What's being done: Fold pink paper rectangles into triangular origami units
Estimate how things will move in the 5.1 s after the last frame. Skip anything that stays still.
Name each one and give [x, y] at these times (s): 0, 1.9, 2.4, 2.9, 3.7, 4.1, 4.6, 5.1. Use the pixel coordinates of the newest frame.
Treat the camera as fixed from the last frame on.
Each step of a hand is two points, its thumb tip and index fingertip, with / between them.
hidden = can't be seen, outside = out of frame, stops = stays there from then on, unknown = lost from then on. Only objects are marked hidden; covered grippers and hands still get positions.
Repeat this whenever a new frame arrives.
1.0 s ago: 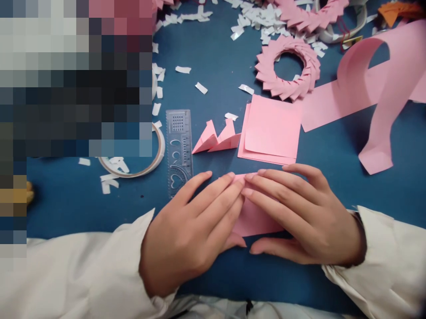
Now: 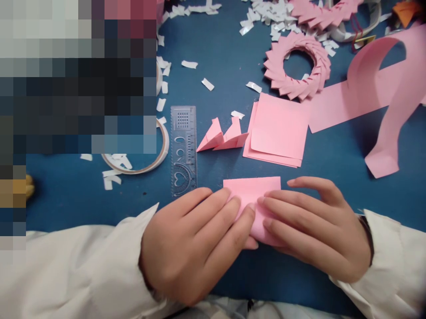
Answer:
pink paper square: [252, 208] [253, 205] [250, 201] [251, 202] [247, 201] [249, 199] stops
right hand: [272, 231]/[266, 226] [263, 219]/[255, 214] [263, 218]/[255, 212] [263, 218]/[255, 213] [264, 208]/[254, 197] [263, 210]/[253, 194] stops

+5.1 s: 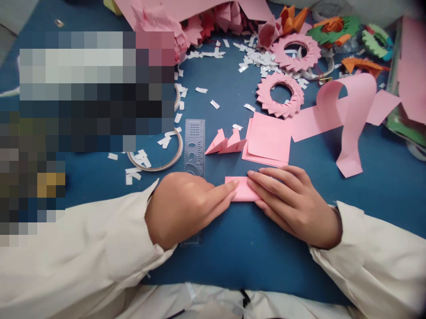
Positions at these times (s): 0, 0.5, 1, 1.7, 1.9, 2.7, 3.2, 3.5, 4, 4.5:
left hand: [232, 195]/[229, 190] [229, 196]/[228, 191] [220, 192]/[231, 187] [223, 194]/[234, 183] [223, 195]/[234, 184] [222, 195]/[234, 185] [223, 195]/[234, 185] [227, 197]/[235, 188] [245, 214]/[245, 206] [245, 213]/[243, 201]
right hand: [259, 200]/[248, 187] [259, 201]/[249, 186] [260, 201]/[249, 186] [252, 233]/[237, 201] [252, 233]/[237, 201] [251, 229]/[241, 202] [259, 230]/[280, 217] [273, 232]/[278, 216] [260, 228]/[246, 220] [258, 222]/[248, 217]

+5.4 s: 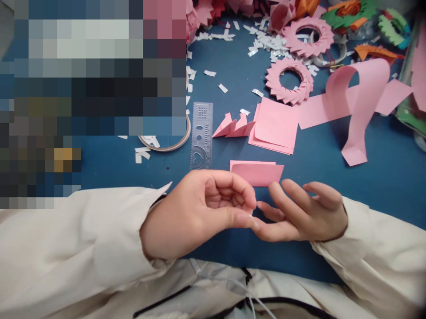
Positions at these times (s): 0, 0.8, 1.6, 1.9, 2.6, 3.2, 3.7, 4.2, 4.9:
left hand: [261, 220]/[257, 211] [259, 189]/[253, 181] [258, 189]/[252, 183] [258, 189]/[253, 184] [254, 187]/[249, 181] [255, 193]/[242, 196] [253, 178]/[250, 171] [248, 168]/[247, 161] [245, 193]/[252, 189]
right hand: [258, 204]/[240, 224] [266, 205]/[255, 191] [266, 204]/[256, 189] [264, 203]/[255, 189] [267, 203]/[246, 192] [265, 197]/[241, 192] [274, 196]/[273, 175] [272, 179]/[279, 154] [266, 191]/[265, 182]

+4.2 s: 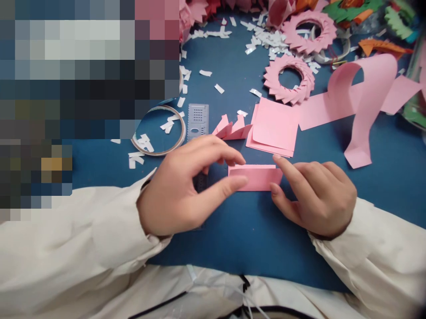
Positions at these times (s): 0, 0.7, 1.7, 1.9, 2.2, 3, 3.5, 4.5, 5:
left hand: [244, 176]/[244, 167] [242, 200]/[250, 195] [242, 205]/[249, 195] [240, 209]/[247, 197] [233, 213]/[231, 206] [245, 212]/[250, 195] [240, 207]/[228, 204] [240, 205]/[224, 204] [241, 197]/[218, 195]
right hand: [271, 184]/[278, 158] [265, 196]/[263, 187] [265, 210]/[262, 198] [267, 213]/[265, 203] [267, 211]/[285, 218] [267, 211]/[285, 221] [260, 219]/[254, 198] [265, 210]/[271, 206] [262, 214]/[280, 212]

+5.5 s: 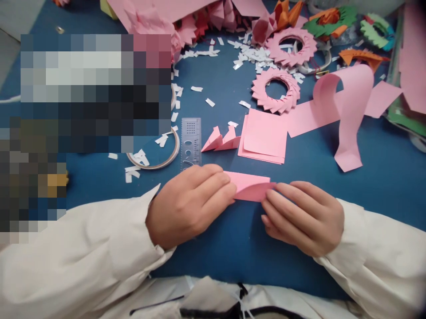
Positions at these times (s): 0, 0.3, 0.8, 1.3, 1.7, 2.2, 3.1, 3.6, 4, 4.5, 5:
pink paper square: [246, 187] [244, 195] [248, 201] [248, 207] [249, 206] [246, 214] [240, 205] stops
left hand: [233, 202]/[233, 190] [234, 211]/[235, 208] [228, 230]/[237, 226] [218, 194]/[231, 184] [234, 210]/[244, 203] [242, 238]/[249, 221] [240, 237]/[247, 226] [235, 232]/[246, 216] [234, 229]/[245, 214] stops
right hand: [262, 215]/[263, 208] [280, 202]/[271, 186] [267, 189]/[267, 183] [274, 205]/[249, 200] [267, 208]/[261, 210] [267, 228]/[260, 218] [257, 209]/[251, 201] [252, 217]/[248, 202] [253, 213]/[249, 203] stops

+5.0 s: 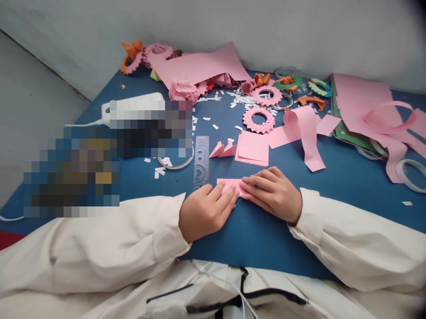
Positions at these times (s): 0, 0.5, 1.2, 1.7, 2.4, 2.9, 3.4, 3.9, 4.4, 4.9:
left hand: [234, 205]/[239, 194] [239, 210]/[238, 193] [237, 209]/[238, 193] [238, 212]/[239, 195] [238, 211]/[241, 198] [236, 208]/[228, 203] [237, 206]/[235, 199] [237, 207]/[234, 197] [235, 209]/[232, 198] [235, 207]/[239, 196]
right hand: [246, 193]/[241, 186] [248, 199]/[242, 191] [247, 210]/[243, 200] [246, 210]/[242, 200] [251, 202]/[265, 208] [251, 200]/[267, 208] [249, 204]/[257, 205] [246, 210]/[239, 199] [246, 210]/[237, 198] [247, 211]/[244, 199]

